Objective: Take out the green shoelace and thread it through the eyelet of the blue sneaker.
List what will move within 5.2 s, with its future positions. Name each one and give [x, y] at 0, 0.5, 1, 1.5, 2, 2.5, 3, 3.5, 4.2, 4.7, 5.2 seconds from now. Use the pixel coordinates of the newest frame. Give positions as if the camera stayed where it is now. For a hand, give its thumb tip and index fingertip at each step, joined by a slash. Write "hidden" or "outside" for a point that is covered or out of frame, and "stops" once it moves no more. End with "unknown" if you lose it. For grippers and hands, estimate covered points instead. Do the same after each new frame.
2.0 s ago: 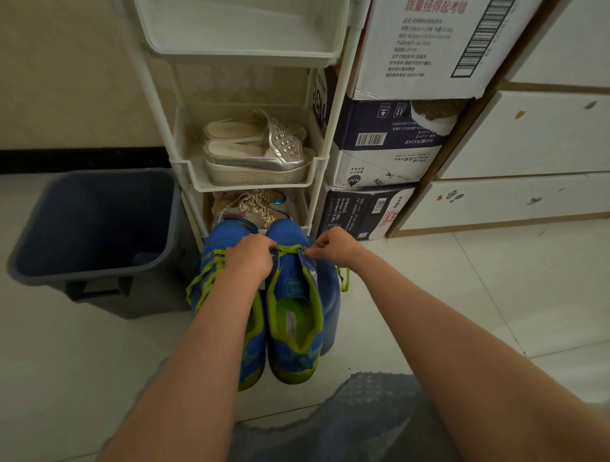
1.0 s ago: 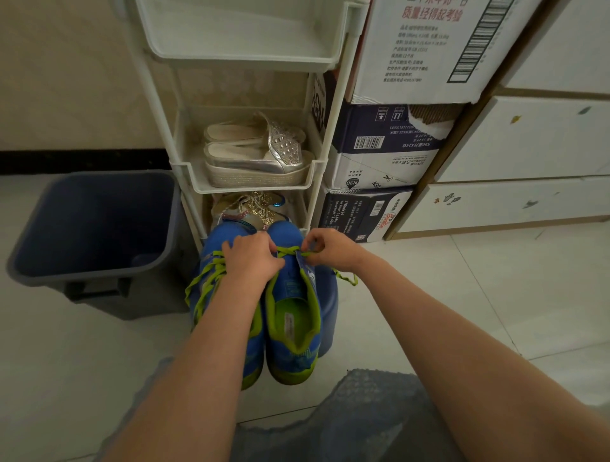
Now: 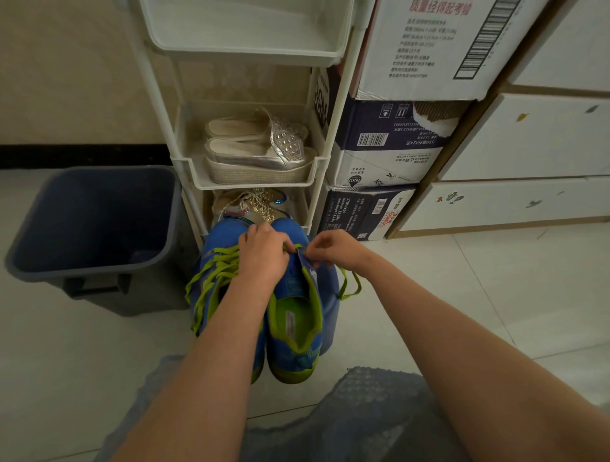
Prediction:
green shoelace: [294, 248] [297, 247] [297, 248] [286, 250] [277, 250] [275, 250] [274, 249] [274, 249] [256, 233] [283, 252] [276, 254]
left hand: [286, 245]/[294, 239] [285, 249]/[296, 239] [284, 250]/[294, 247] [281, 259]/[263, 255] [271, 259]/[265, 259] [270, 258]/[264, 259] [267, 262]/[261, 262] [268, 266]/[262, 263] [228, 203]/[232, 202] [248, 240]/[257, 250] [234, 243]/[228, 263]
right hand: [307, 252]/[309, 256] [305, 251]/[313, 260] [306, 253]/[324, 259] [302, 237]/[295, 245] [279, 252]/[287, 245] [270, 256]/[277, 255] [275, 246]/[282, 245] [278, 249]/[281, 249] [256, 247]/[259, 247] [264, 214]/[259, 219] [308, 246]/[302, 244]

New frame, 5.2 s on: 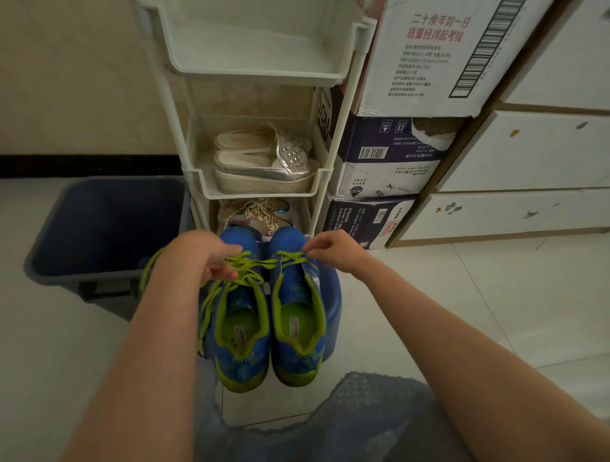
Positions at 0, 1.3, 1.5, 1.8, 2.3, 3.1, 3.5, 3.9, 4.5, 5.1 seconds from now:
green shoelace: [281, 261] [281, 258] [279, 258] [280, 257] [279, 257] [280, 257] [285, 258] [259, 264] [282, 246] [291, 264]
left hand: [242, 249]/[235, 269] [275, 257]/[273, 258] [271, 261]/[269, 262] [274, 262]/[273, 260] [266, 247]/[272, 258] [271, 261]/[272, 257] [269, 261]/[262, 252] [245, 235]/[251, 234] [261, 188]/[279, 183] [314, 219]/[320, 238]
right hand: [312, 253]/[306, 251] [284, 261]/[287, 267] [280, 259]/[283, 262] [281, 262]/[283, 263] [281, 262]/[284, 266] [281, 262]/[284, 265] [290, 246]/[282, 237] [258, 262]/[263, 262] [276, 204]/[274, 219] [297, 190]/[285, 210]

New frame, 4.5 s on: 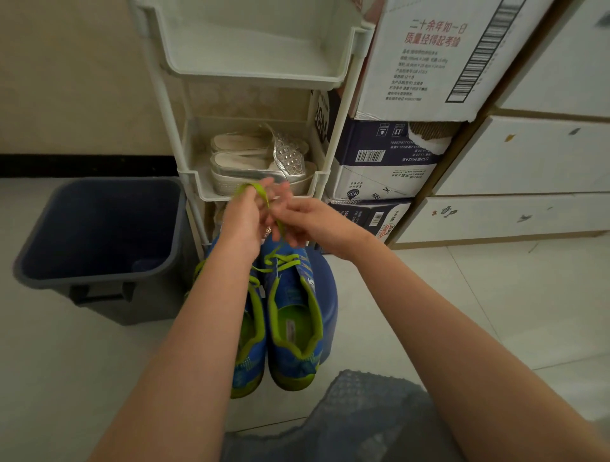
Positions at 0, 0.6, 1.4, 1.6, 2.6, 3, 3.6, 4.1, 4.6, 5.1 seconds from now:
green shoelace: [278, 250] [288, 267] [279, 271] [276, 284] [294, 262] [295, 261] stops
left hand: [257, 191]/[276, 186] [311, 223]/[317, 242] [234, 219]/[242, 213] [285, 201]/[280, 224] [292, 261]/[294, 272] [290, 265]/[292, 273] [288, 262]/[293, 270] [286, 263]/[287, 271] [290, 265]/[292, 273] [292, 260]/[293, 269]
right hand: [273, 207]/[270, 222] [294, 193]/[282, 213] [314, 199]/[302, 206] [264, 236]/[258, 242] [313, 270]/[311, 279] [314, 273]/[311, 275] [308, 271]/[309, 276] [302, 266]/[305, 273] [310, 272]/[310, 274] [304, 268]/[305, 271]

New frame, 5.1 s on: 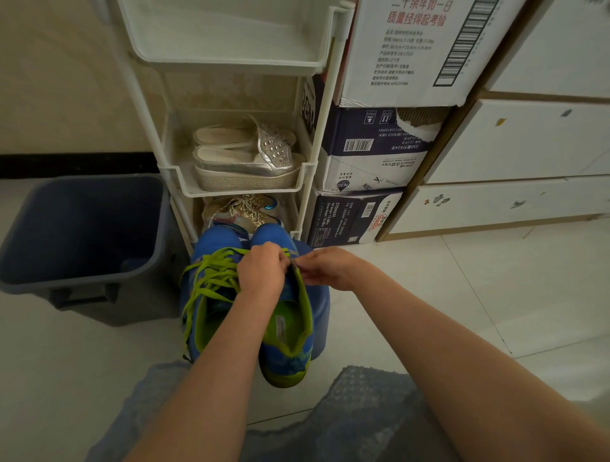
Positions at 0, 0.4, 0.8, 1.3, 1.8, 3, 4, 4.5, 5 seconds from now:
left hand: [280, 254]/[282, 264] [233, 228]/[242, 232] [242, 244]/[248, 248] [245, 225]/[255, 231] [245, 255]/[253, 249] [264, 259]/[264, 252] [271, 258]/[272, 257] stops
right hand: [292, 262]/[293, 265] [375, 234]/[365, 232] [290, 260]/[301, 270] [357, 227]/[360, 220] [324, 255]/[322, 260] [333, 248]/[330, 249] [302, 259]/[306, 265] stops

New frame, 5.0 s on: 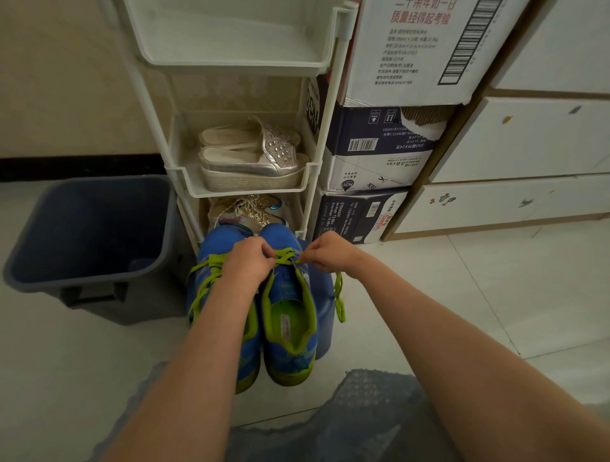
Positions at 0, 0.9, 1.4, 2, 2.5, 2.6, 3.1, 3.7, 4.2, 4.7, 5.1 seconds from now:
green shoelace: [286, 257] [297, 261] [274, 257] [271, 258] [268, 257] [269, 256] [251, 243] [279, 261] [276, 261] [281, 260] [281, 259]
left hand: [273, 257]/[275, 253] [286, 251]/[284, 247] [265, 251]/[258, 259] [260, 275]/[262, 274] [259, 266]/[252, 269] [258, 267]/[253, 267] [221, 203]/[219, 200] [248, 246]/[255, 257] [187, 233]/[157, 209] [264, 268]/[266, 268] [229, 250]/[212, 243]
right hand: [303, 261]/[307, 267] [284, 224]/[280, 242] [286, 263]/[285, 264] [273, 270]/[271, 264] [267, 268]/[268, 265] [269, 268]/[269, 266] [255, 259]/[260, 260] [232, 215]/[230, 217] [297, 256]/[308, 265] [288, 272]/[307, 280] [295, 277]/[307, 280]

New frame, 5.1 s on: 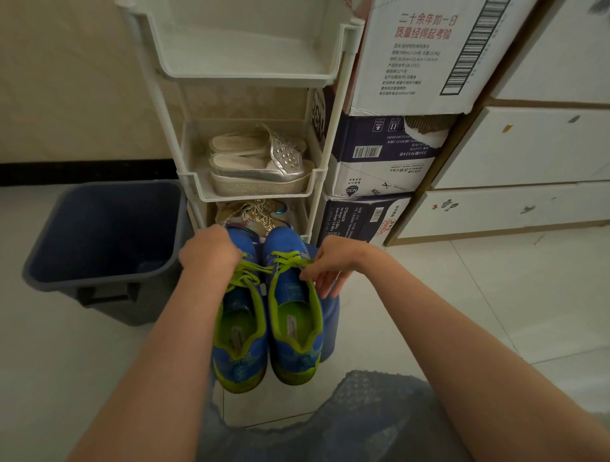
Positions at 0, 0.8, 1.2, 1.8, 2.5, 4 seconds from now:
left hand: [238, 253]/[222, 246] [269, 269]/[260, 267] [228, 249]/[216, 238] [267, 267]/[262, 269] [252, 277]/[263, 271] [269, 268]/[261, 280]
right hand: [301, 279]/[313, 283] [289, 264]/[288, 260] [300, 267]/[295, 261] [280, 272]/[282, 265] [288, 256]/[283, 259] [278, 270]/[278, 271]

